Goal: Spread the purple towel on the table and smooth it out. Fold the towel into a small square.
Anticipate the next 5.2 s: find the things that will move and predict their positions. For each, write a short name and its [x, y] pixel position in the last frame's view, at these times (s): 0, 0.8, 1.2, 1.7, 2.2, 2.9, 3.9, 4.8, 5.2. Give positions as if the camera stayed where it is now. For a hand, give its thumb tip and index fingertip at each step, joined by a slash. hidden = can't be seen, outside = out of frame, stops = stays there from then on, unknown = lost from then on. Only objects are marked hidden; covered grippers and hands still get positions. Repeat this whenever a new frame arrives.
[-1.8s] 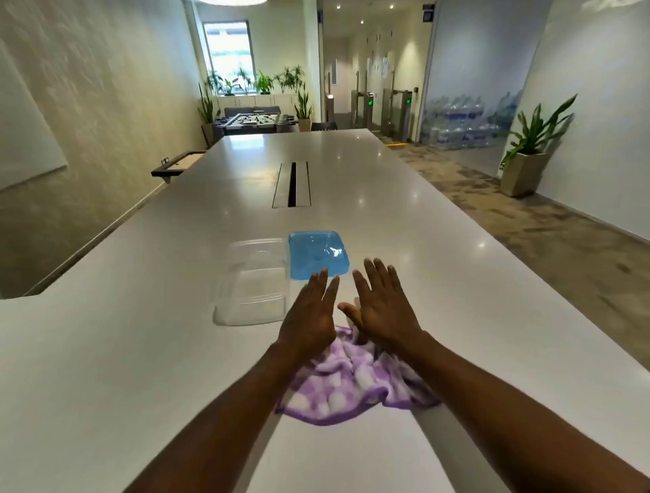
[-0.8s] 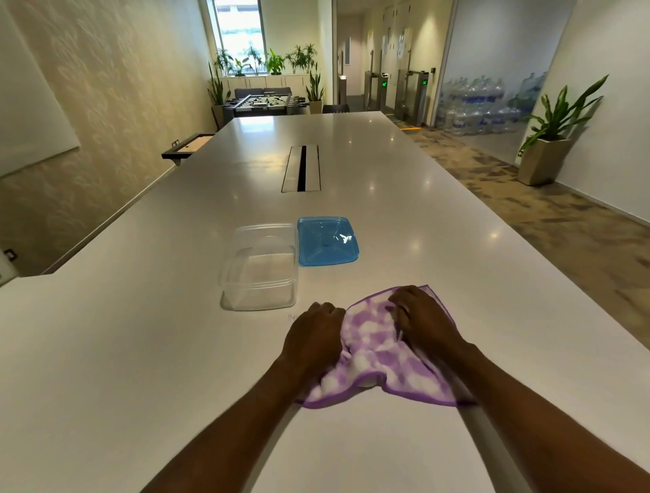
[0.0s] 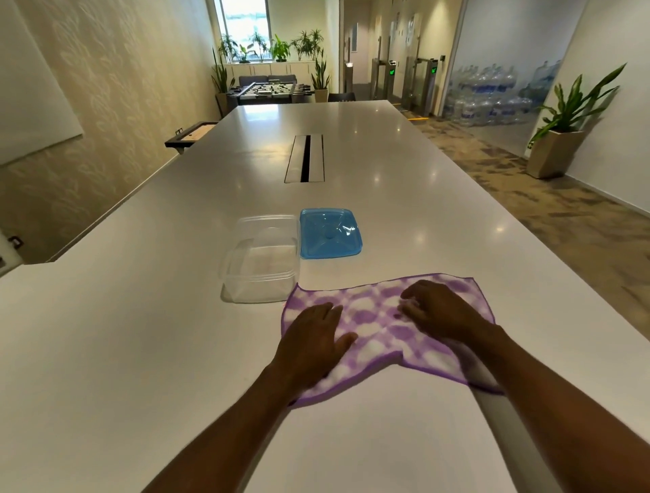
purple and white patterned towel: [384, 329] [392, 348] [393, 355] [399, 350] [398, 343] [397, 330] [390, 332] [384, 331] [340, 330]
left hand: [356, 330]/[340, 301] [348, 366]/[327, 312] [346, 358]/[334, 318] [313, 430]/[312, 419] [310, 391]/[309, 391] [308, 297]/[308, 296] [345, 338]/[327, 301] [321, 318]/[320, 297] [297, 302]/[306, 292]
right hand: [399, 304]/[401, 296] [431, 349]/[429, 302] [435, 350]/[438, 302] [491, 413]/[498, 406] [495, 384]/[500, 384] [462, 292]/[460, 295] [453, 305]/[468, 282] [468, 297]/[476, 270] [317, 306]/[326, 263]

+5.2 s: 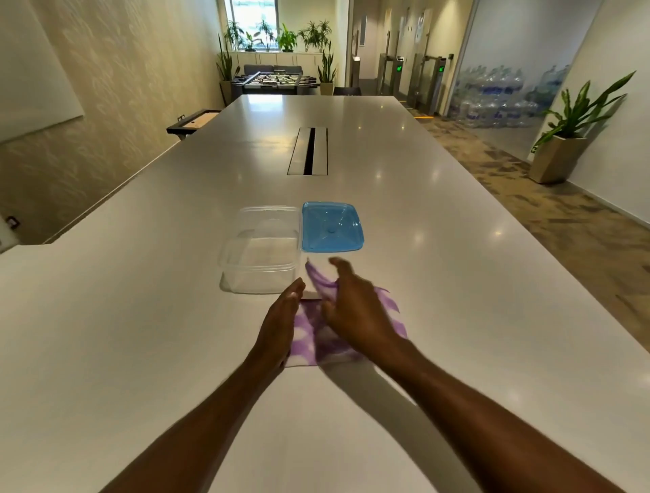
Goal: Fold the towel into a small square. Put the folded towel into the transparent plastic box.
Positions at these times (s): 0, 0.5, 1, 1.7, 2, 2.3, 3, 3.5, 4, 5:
purple and white patterned towel: [340, 325] [353, 318] [348, 323] [321, 301] [327, 309] [331, 320] [328, 322] [332, 323] [330, 279] [281, 224]
left hand: [298, 295]/[306, 286] [303, 311]/[302, 282] [351, 335]/[324, 296] [313, 303]/[314, 284] [313, 306]/[312, 284] [316, 306]/[315, 294] [330, 331]/[318, 295] [330, 323]/[312, 298] [317, 278]/[307, 261] [270, 215]/[257, 207]
right hand: [318, 301]/[328, 258] [298, 354]/[297, 342] [382, 325]/[399, 328] [308, 301]/[317, 291] [320, 315]/[314, 325] [344, 298]/[344, 291] [327, 320]/[331, 290] [339, 317]/[345, 324] [335, 273]/[334, 262] [288, 219]/[298, 205]

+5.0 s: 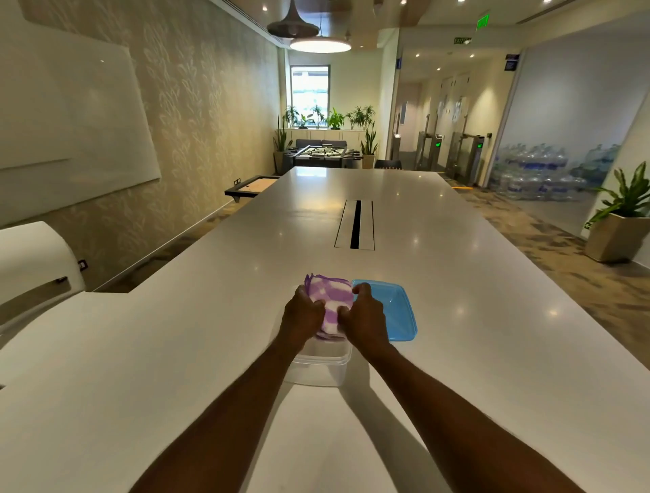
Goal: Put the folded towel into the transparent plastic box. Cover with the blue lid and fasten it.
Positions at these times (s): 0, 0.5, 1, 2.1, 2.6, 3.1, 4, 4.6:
purple and white patterned towel: [330, 305] [321, 308] [316, 329] stops
blue plastic lid: [386, 310] [386, 310] [386, 310] [375, 309] [381, 312] [392, 340] [387, 316] [319, 308]
left hand: [323, 300]/[310, 288] [318, 298]/[323, 308] [306, 312]/[307, 320] [345, 298]/[344, 276] [393, 357]/[386, 329] [417, 379]/[407, 354] [381, 337]/[347, 298] [281, 324]/[277, 318]
right hand: [341, 306]/[352, 291] [313, 327]/[319, 315] [307, 329]/[320, 326] [389, 308]/[383, 306] [402, 357]/[401, 344] [421, 377]/[419, 378] [402, 344]/[399, 345] [325, 330]/[336, 312]

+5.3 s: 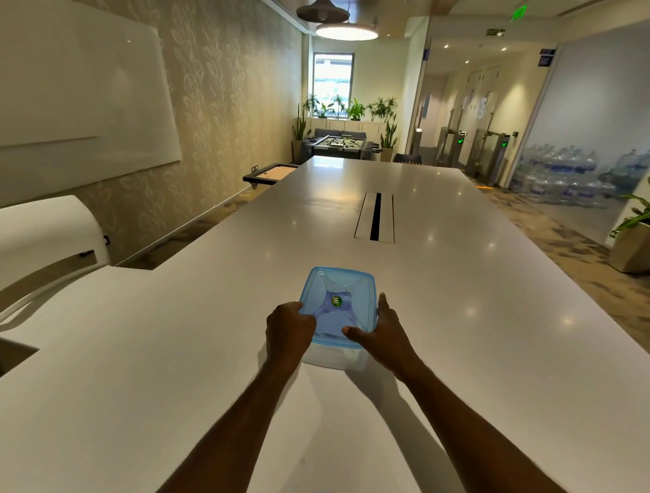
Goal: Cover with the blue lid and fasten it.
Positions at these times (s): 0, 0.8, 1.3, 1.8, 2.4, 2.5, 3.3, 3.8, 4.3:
left hand: [305, 320]/[310, 322] [317, 318]/[310, 292] [320, 297]/[315, 277] [331, 290]/[316, 278] [326, 270]/[322, 273] [325, 266]/[318, 274] [317, 262]/[311, 283] [317, 283]/[304, 283] [347, 297]/[321, 277]
right hand: [342, 327]/[367, 298] [347, 327]/[364, 291] [359, 300]/[369, 285] [350, 299]/[359, 279] [349, 298]/[363, 279] [350, 296]/[363, 279] [368, 276]/[369, 295] [371, 302]/[372, 326] [372, 304]/[370, 298]

